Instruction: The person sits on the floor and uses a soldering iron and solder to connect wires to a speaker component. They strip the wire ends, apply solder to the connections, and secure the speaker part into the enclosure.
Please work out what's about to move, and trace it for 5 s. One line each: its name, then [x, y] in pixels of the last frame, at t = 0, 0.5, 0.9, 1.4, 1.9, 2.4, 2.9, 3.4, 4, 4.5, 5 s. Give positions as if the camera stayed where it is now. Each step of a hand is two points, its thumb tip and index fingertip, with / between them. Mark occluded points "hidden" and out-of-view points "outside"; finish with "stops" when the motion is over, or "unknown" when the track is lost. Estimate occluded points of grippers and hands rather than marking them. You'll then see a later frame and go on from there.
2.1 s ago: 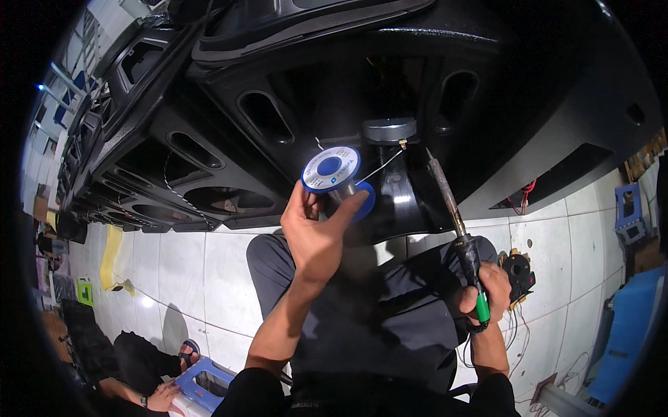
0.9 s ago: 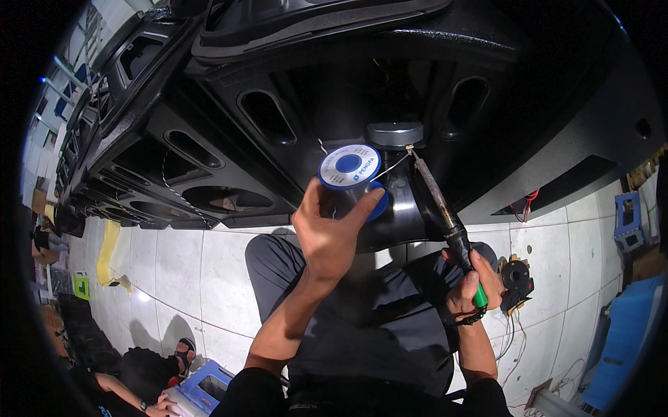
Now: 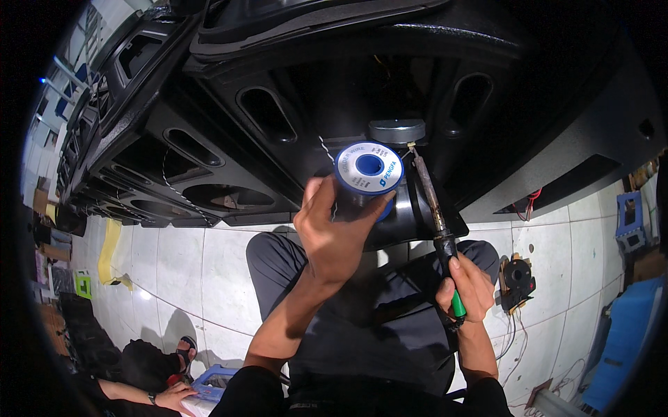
blue solder wire spool: [367, 179] [368, 180] [371, 180] [364, 181] [354, 189] [366, 184] [369, 183] [352, 189] [262, 243] [262, 250] [265, 250]
left hand: [384, 199]/[353, 179] [382, 202]/[354, 181] [382, 203]/[356, 182] [380, 199]/[350, 175] [373, 203]/[343, 182] [381, 204]/[352, 180] [383, 203]/[355, 183] [374, 203]/[339, 184] [270, 242]/[256, 232] [271, 251]/[257, 243] [273, 251]/[259, 243]

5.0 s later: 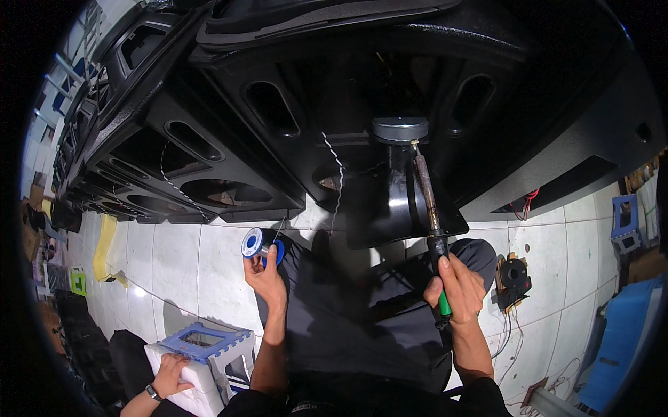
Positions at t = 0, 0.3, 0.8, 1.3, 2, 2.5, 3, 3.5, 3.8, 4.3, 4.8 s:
blue solder wire spool: [263, 247] [264, 247] [265, 248] [266, 248] [256, 249] [256, 243] [266, 246] [269, 247] [235, 241] [246, 263] [256, 268]
soldering iron with green and black handle: [437, 239] [438, 239] [439, 239] [440, 239] [540, 303] [514, 300] [504, 278] stops
left hand: [271, 248]/[258, 240] [273, 248]/[258, 240] [273, 247]/[259, 239] [275, 248]/[260, 239] [262, 245]/[255, 242] [265, 241]/[256, 240] [275, 247]/[261, 238] [279, 247]/[263, 240] [235, 238]/[238, 241] [249, 252]/[261, 251] [261, 260]/[267, 263]
right hand: [433, 274]/[441, 255] [434, 274]/[442, 255] [435, 273]/[443, 255] [438, 272]/[445, 254] [542, 329]/[546, 310] [514, 303]/[517, 299] [505, 291]/[508, 276] [514, 282]/[520, 267] [419, 260]/[433, 238] [413, 229]/[410, 207] [410, 218]/[408, 204]

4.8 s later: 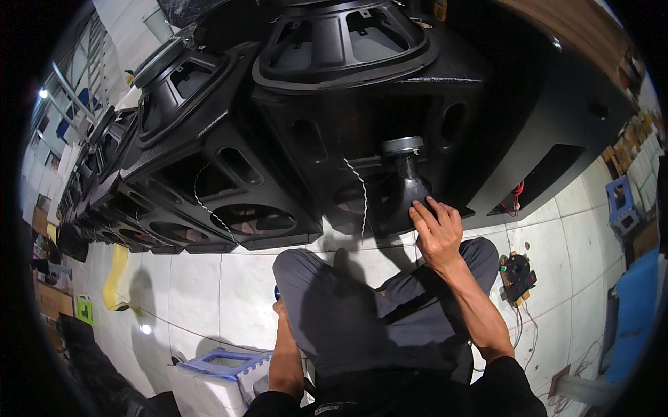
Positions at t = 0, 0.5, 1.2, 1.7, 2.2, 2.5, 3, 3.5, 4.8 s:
black horn tweeter with silver driver: [411, 190] [400, 169] [404, 174] [409, 194] [407, 188] [397, 189] [395, 192] [393, 199] [405, 198]
twisted black and white wire: [363, 188] [363, 188] [363, 188] [363, 188] [397, 178] [415, 169] [404, 120] [396, 116] [389, 157]
left hand: [282, 285]/[287, 288] [285, 285]/[289, 289] [283, 290]/[283, 294] [268, 290]/[262, 295] [378, 167]/[389, 147] [384, 151]/[390, 140] [365, 116]/[370, 101] [363, 134]/[368, 118] [374, 234]/[384, 223]
right hand: [418, 220]/[415, 209] [420, 187]/[423, 186] [426, 200]/[421, 186] [406, 202]/[400, 192] [409, 202]/[407, 189] [404, 205]/[406, 193] [405, 206]/[406, 194] [404, 201]/[400, 189] [418, 212]/[423, 201]

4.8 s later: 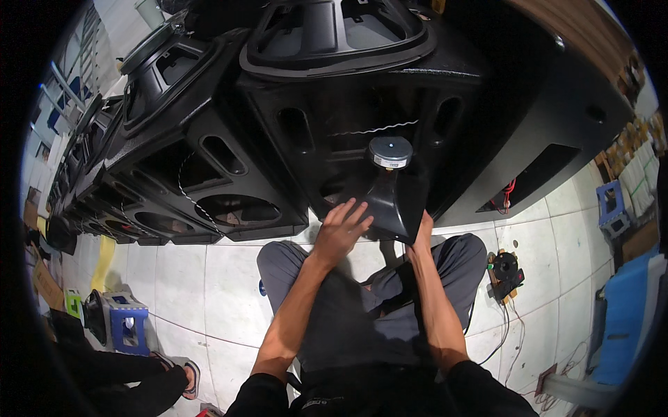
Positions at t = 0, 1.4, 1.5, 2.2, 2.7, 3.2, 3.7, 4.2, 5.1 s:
black horn tweeter with silver driver: [392, 192] [382, 192] [382, 188] [400, 167] [397, 190] [393, 192] [401, 186] [400, 185] [387, 192]
left hand: [359, 228]/[370, 217] [378, 231]/[388, 219] [375, 231]/[388, 219] [386, 199]/[380, 188] [370, 227]/[373, 213] [361, 230]/[364, 211] [370, 225]/[371, 208] [365, 229]/[377, 205] [342, 223]/[350, 198]
right hand: [405, 206]/[410, 196] [415, 205]/[420, 188] [415, 204]/[420, 187] [449, 174]/[453, 169] [438, 220]/[438, 207] [438, 231]/[432, 211] [447, 217]/[446, 202] [454, 217]/[447, 198] [429, 231]/[425, 212]

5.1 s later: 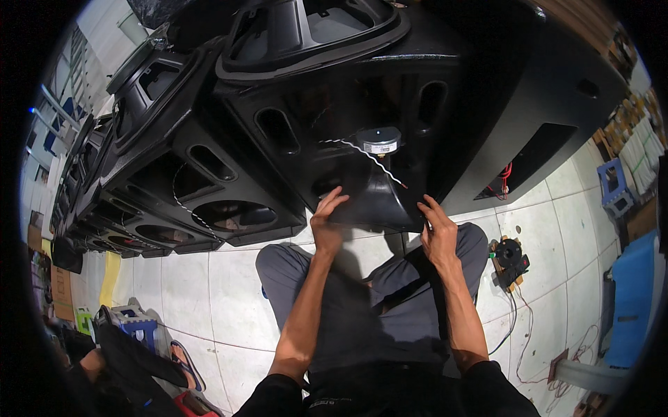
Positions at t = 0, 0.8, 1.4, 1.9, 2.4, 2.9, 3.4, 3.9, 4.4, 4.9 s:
black horn tweeter with silver driver: [380, 187] [396, 175] [393, 180] [384, 186] [378, 188] [381, 166] [375, 157] [381, 174] [376, 185] [396, 180]
left hand: [337, 221]/[344, 196] [377, 222]/[376, 202] [364, 222]/[369, 201] [345, 220]/[351, 199] [337, 221]/[343, 195] [337, 195]/[331, 190] [345, 188]/[336, 185] [342, 210]/[343, 198] [351, 233]/[346, 223] [363, 203]/[366, 201]
right hand: [426, 223]/[420, 204] [460, 188]/[456, 166] [455, 213]/[446, 185] [435, 211]/[429, 199] [422, 218]/[422, 204] [435, 185]/[435, 178] [426, 171]/[433, 161] [431, 197]/[428, 190] [435, 195]/[443, 188] [435, 126]/[451, 93]

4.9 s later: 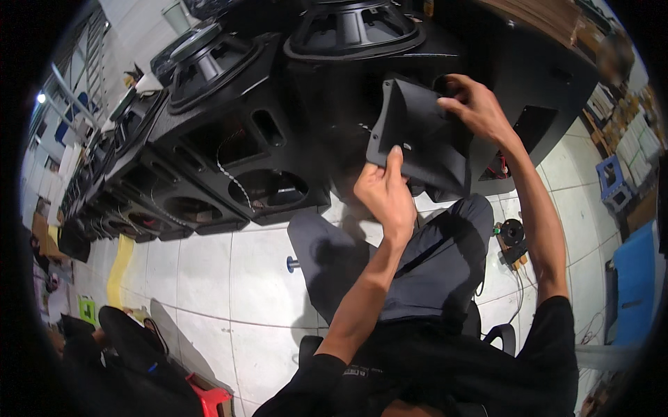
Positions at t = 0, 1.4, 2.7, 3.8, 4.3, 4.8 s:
black horn tweeter with silver driver: [417, 141] [413, 152] [394, 130] [402, 143] [392, 136] [398, 140]
left hand: [397, 151]/[398, 152] [383, 112]/[405, 119] [360, 115]/[377, 132] [401, 196]/[389, 169] [391, 178]/[393, 163] [393, 161]/[385, 156]
right hand: [443, 104]/[454, 84] [526, 120]/[516, 127] [436, 156]/[439, 145] [415, 165]/[412, 160] [402, 146]/[398, 153] [423, 141]/[404, 143]

